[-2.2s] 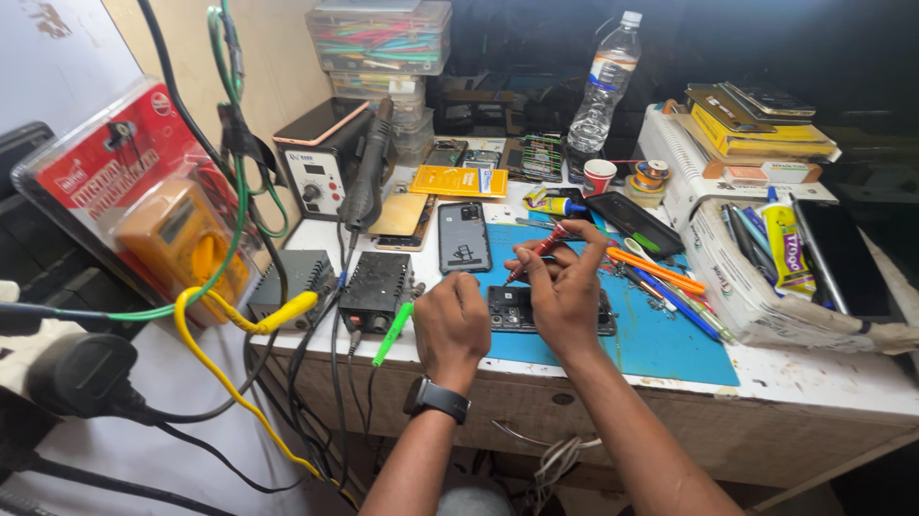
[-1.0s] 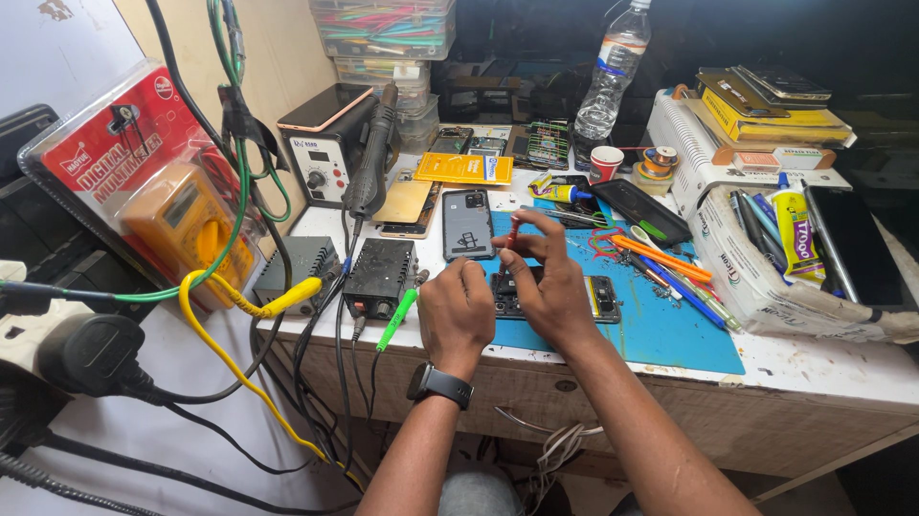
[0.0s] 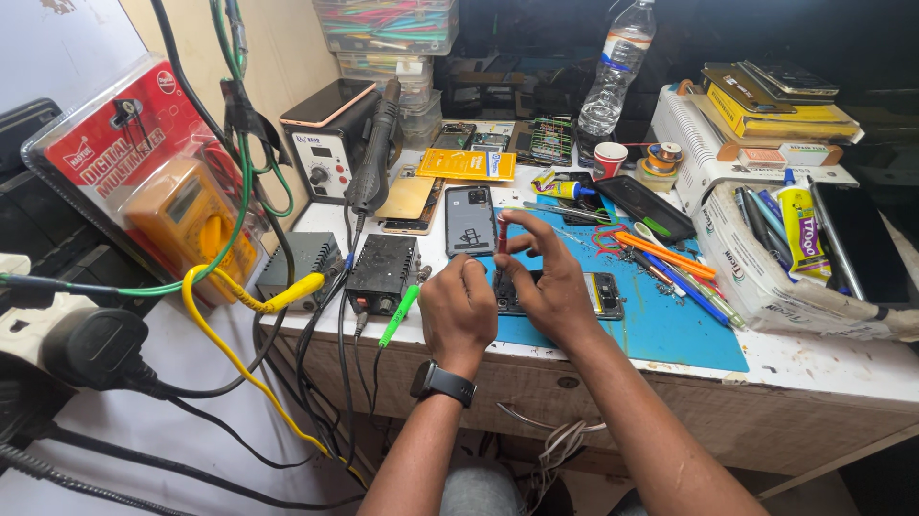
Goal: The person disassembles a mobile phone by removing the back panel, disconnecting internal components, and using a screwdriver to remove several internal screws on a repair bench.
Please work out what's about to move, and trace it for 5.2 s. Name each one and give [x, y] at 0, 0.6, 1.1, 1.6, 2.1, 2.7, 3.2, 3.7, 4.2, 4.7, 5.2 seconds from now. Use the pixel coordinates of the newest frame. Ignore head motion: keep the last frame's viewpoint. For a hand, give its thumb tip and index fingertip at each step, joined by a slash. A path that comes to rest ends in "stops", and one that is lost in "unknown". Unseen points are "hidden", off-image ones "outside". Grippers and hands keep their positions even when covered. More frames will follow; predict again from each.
red precision screwdriver: [501, 244] [508, 242] [493, 201] [452, 233] [461, 220] [451, 229] [484, 209] [515, 283] [510, 299] [511, 301] [554, 243]
left hand: [468, 260]/[481, 277] [493, 288]/[492, 309] [497, 296]/[489, 309] [508, 298]/[495, 312] [508, 300]/[497, 313] [507, 300]/[497, 310] [498, 297]/[492, 306] [459, 275]/[474, 281] [456, 277]/[476, 283] [457, 277]/[474, 284] [468, 277]/[473, 290]
right hand: [497, 263]/[510, 215] [502, 259]/[519, 213] [486, 217]/[487, 195] [458, 249]/[459, 234] [463, 233]/[467, 227] [460, 239]/[463, 233] [489, 223]/[500, 217] [519, 298]/[522, 287] [521, 308]/[519, 296] [520, 310]/[516, 300] [540, 248]/[556, 225]

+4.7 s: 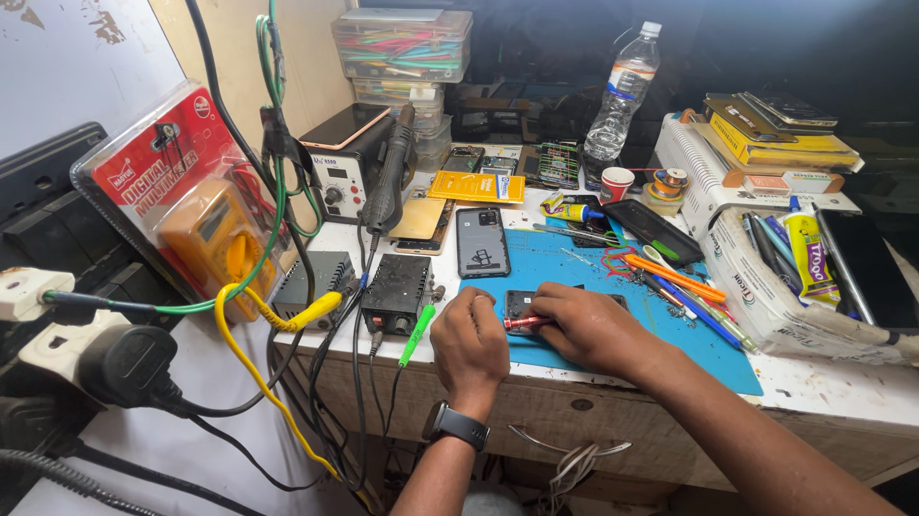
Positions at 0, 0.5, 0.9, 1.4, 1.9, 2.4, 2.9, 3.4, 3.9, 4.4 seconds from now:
red precision screwdriver: [527, 322] [573, 267] [556, 286] [549, 287] [556, 281] [555, 279] [538, 278] [541, 282] [542, 281] [548, 277]
left hand: [476, 298]/[491, 305] [486, 298]/[489, 311] [512, 327]/[493, 304] [514, 322]/[495, 301] stops
right hand: [536, 332]/[532, 322] [558, 271]/[574, 248] [542, 293]/[577, 257] [537, 295]/[568, 259] [539, 286]/[574, 253] [539, 286]/[571, 254] [535, 290]/[549, 252] [539, 289]/[556, 252] [541, 288]/[556, 250] [545, 285]/[562, 248]

